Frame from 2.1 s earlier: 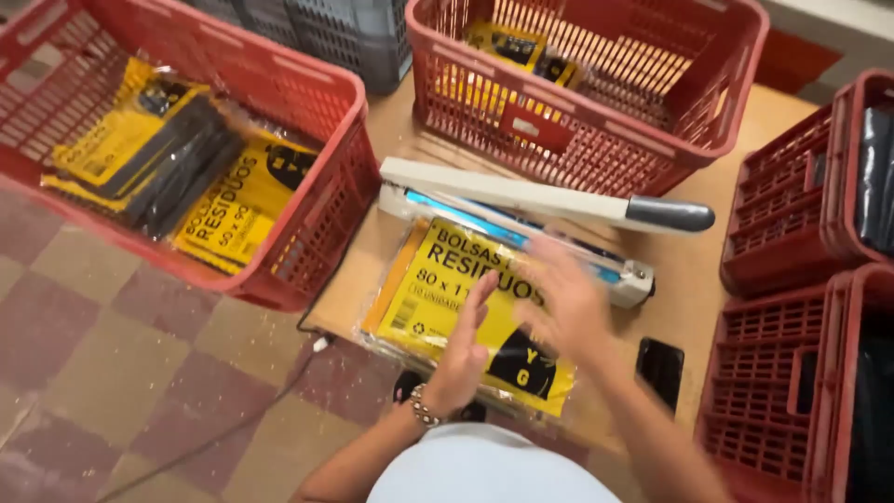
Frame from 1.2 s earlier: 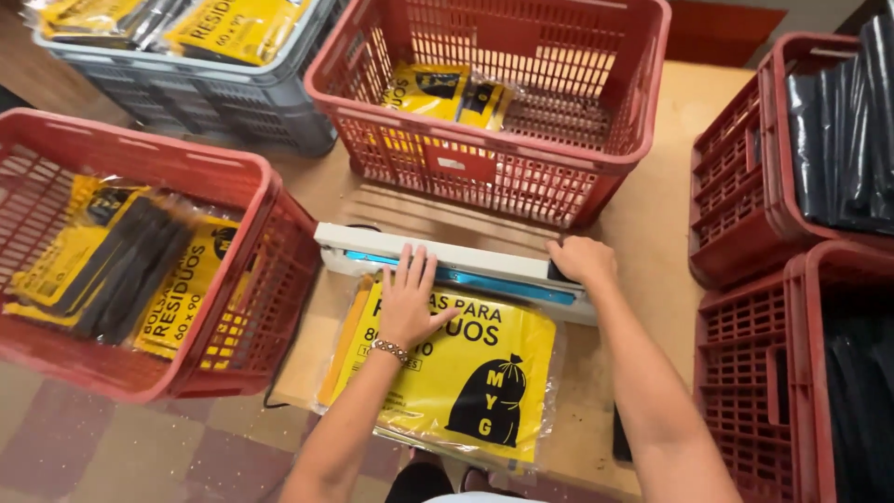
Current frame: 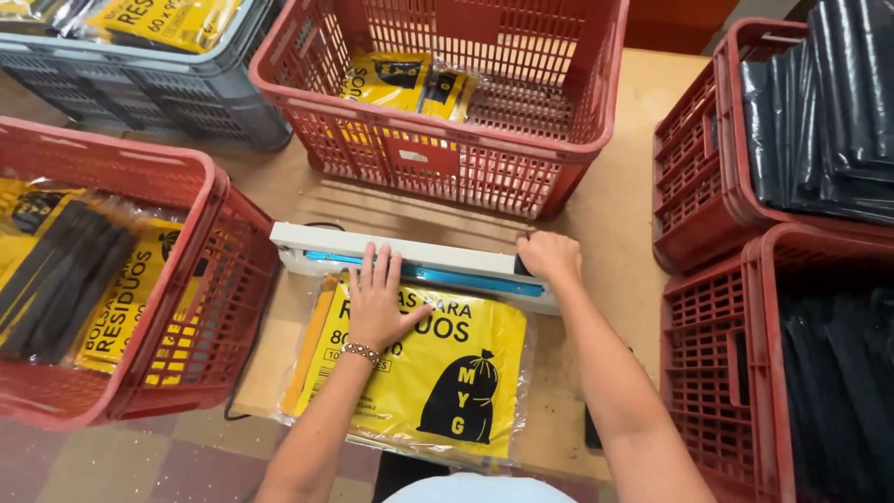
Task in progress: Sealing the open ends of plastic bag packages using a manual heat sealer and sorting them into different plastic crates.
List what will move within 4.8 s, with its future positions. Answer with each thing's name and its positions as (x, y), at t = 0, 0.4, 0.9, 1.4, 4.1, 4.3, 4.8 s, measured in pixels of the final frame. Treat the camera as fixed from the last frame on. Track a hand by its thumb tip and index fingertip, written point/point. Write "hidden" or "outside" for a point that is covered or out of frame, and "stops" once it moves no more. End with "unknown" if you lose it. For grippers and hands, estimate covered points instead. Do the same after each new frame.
yellow 60x90 trash bag package: (25, 254) (25, 254) (25, 254) (25, 254) (6, 246) (54, 259) (178, 296)
left hand: (436, 309)/(401, 255) (435, 306)/(400, 251) (422, 282)/(387, 239) (430, 290)/(399, 249) (62, 208)/(70, 206) (141, 233)/(160, 220) (196, 232)/(186, 210)
right hand: (520, 238)/(531, 249) (520, 230)/(532, 240) (509, 209)/(524, 210) (519, 233)/(534, 238) (291, 359)/(291, 353) (216, 358)/(216, 355) (322, 408)/(320, 396)

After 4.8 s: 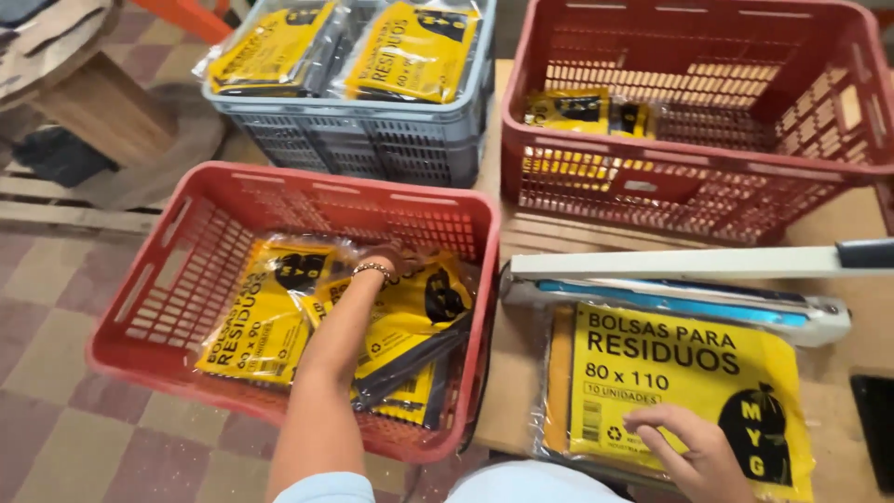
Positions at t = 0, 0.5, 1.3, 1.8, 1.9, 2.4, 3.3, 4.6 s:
yellow 60x90 trash bag package: (391, 321) (400, 291) (697, 430) (686, 399) (665, 399) (667, 383) (660, 387) (669, 386)
left hand: (422, 261)/(403, 242) (374, 211)/(369, 225) (638, 326)/(647, 330) (589, 314)/(595, 324) (580, 309)/(579, 318) (581, 295)/(575, 304) (586, 304)/(579, 312) (500, 330)/(486, 333)
right hand: (639, 430)/(624, 418) (633, 424)/(613, 418) (731, 355)/(711, 323) (740, 345)/(739, 336) (729, 322)/(727, 324) (740, 295)/(750, 302) (685, 266)/(702, 276) (679, 271)/(702, 279)

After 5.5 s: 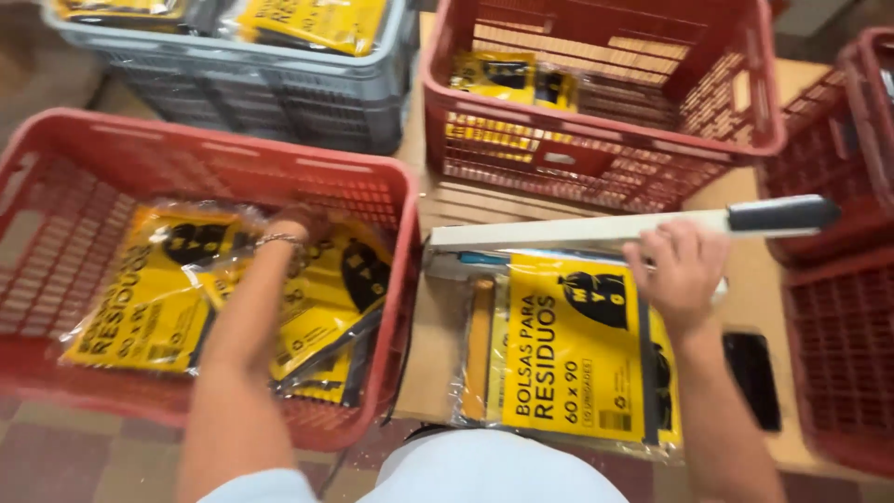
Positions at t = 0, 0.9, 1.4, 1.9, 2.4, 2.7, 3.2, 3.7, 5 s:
black smartphone: (751, 379) (751, 379) (751, 379) (751, 379) (740, 349) (737, 233) stops
yellow 60x90 trash bag package: (580, 347) (558, 342) (701, 124) (616, 113) stops
yellow 60x90 trash bag package: (319, 296) (468, 367) (676, 465) (806, 486) (797, 441) (751, 420) (687, 391) (591, 357) (591, 348)
right hand: (627, 243)/(644, 240) (616, 343)/(638, 329) (858, 132)/outside outside (715, 351)/(767, 332) (716, 242)/(756, 219) (802, 370)/(714, 297) (644, 287)/(639, 295) (609, 219)/(628, 240)

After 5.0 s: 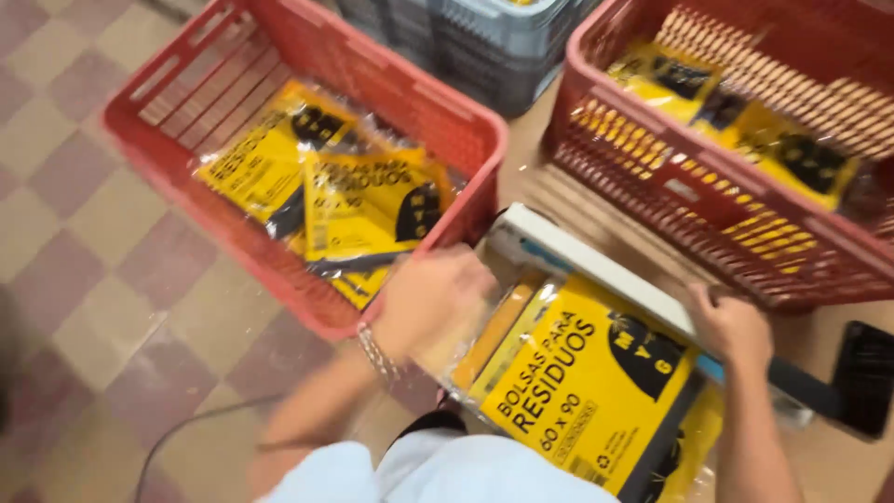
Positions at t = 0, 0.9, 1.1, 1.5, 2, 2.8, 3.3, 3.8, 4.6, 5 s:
yellow 60x90 trash bag package: (594, 391) (594, 391) (594, 391) (594, 391) (612, 403) outside stops
yellow 60x90 trash bag package: (370, 207) (380, 212) (374, 223) (356, 219) (363, 220) (343, 195) (598, 434) (570, 387) (572, 386) (585, 390)
left hand: (489, 274)/(469, 283) (407, 150)/(393, 153) (381, 144)/(380, 136) (381, 143)/(366, 132) (383, 169)/(375, 151) (302, 117)/(298, 146) (561, 308)/(550, 311) (549, 279)/(549, 279) (555, 275)/(545, 272) (457, 251)/(448, 249)
right hand: (692, 285)/(705, 318) (701, 296)/(709, 322) (706, 291)/(727, 310) (693, 336)/(711, 357) (677, 417)/(695, 421) (623, 376)/(673, 340) (674, 440)/(716, 422) (690, 368)/(679, 380) (665, 288)/(681, 309) (654, 291)/(672, 301)

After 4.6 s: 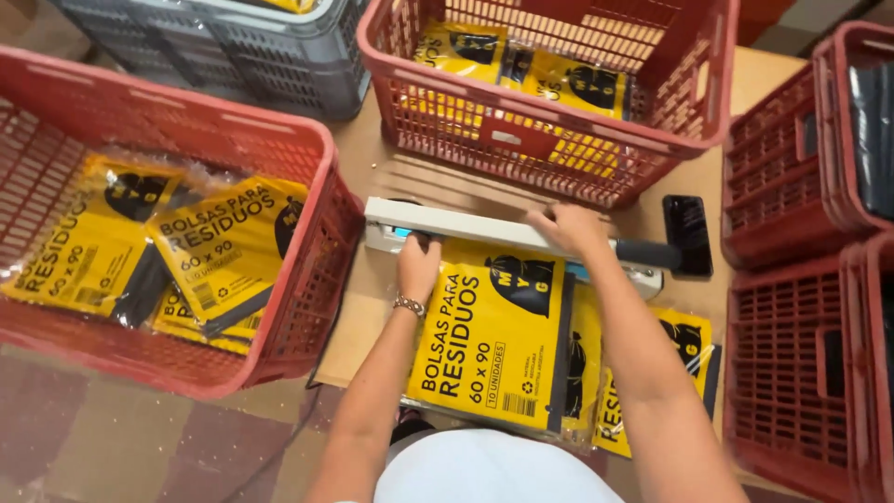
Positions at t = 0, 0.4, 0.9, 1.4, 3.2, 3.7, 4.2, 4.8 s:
yellow 60x90 trash bag package: (492, 333) (497, 329) (497, 329) (497, 329) (648, 371) (668, 380) stops
yellow 60x90 trash bag package: (230, 251) (230, 251) (261, 246) (245, 252) hidden (491, 372) (477, 335) (485, 324)
left hand: (436, 242)/(428, 243) (321, 250)/(314, 253) (228, 178)/(235, 179) (219, 182)/(216, 188) unknown
right hand: (521, 214)/(544, 228) (517, 221)/(538, 225) (526, 218)/(543, 231) (522, 218)/(546, 239) (704, 355)/(728, 357) (584, 387)/(574, 354) (552, 274)/(552, 273) (571, 253)/(581, 255)

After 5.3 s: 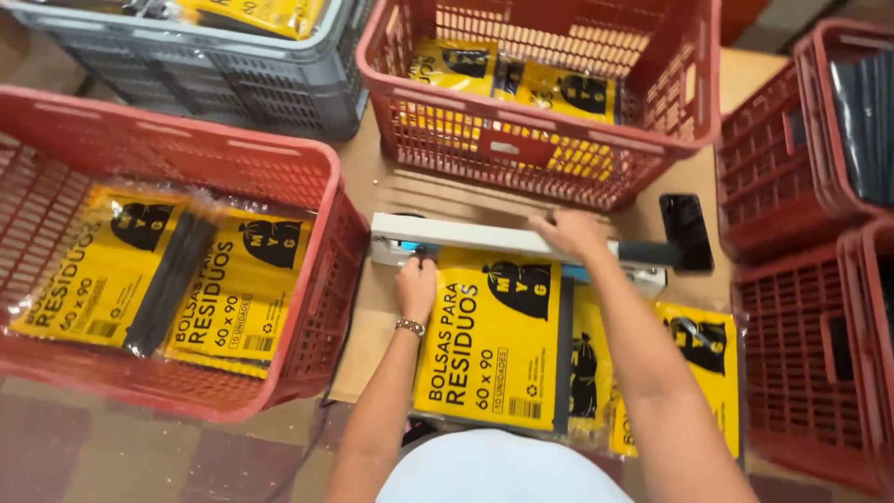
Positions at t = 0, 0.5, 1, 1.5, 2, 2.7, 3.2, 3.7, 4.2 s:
yellow 60x90 trash bag package: (493, 340) (499, 336) (499, 336) (499, 336) (499, 336) (586, 352) (680, 389) (686, 384) (686, 384)
yellow 60x90 trash bag package: (240, 289) (240, 289) (240, 289) (240, 289) (240, 289) (257, 292) (246, 217) (561, 413) (516, 338)
left hand: (425, 262)/(428, 268) (456, 286)/(424, 271) (211, 244)/(211, 250) (240, 252)/(235, 245) (263, 251)/(242, 247) (241, 228)/(235, 225) (170, 142)/(178, 152) (431, 325)/(441, 317) (440, 264)/(441, 266)
right hand: (524, 224)/(544, 238) (517, 231)/(542, 238) (524, 223)/(547, 231) (524, 220)/(551, 228) (542, 262)/(554, 267) (641, 349)/(643, 345) (662, 325)/(692, 312) (557, 357)/(561, 303) (575, 272)/(594, 255)

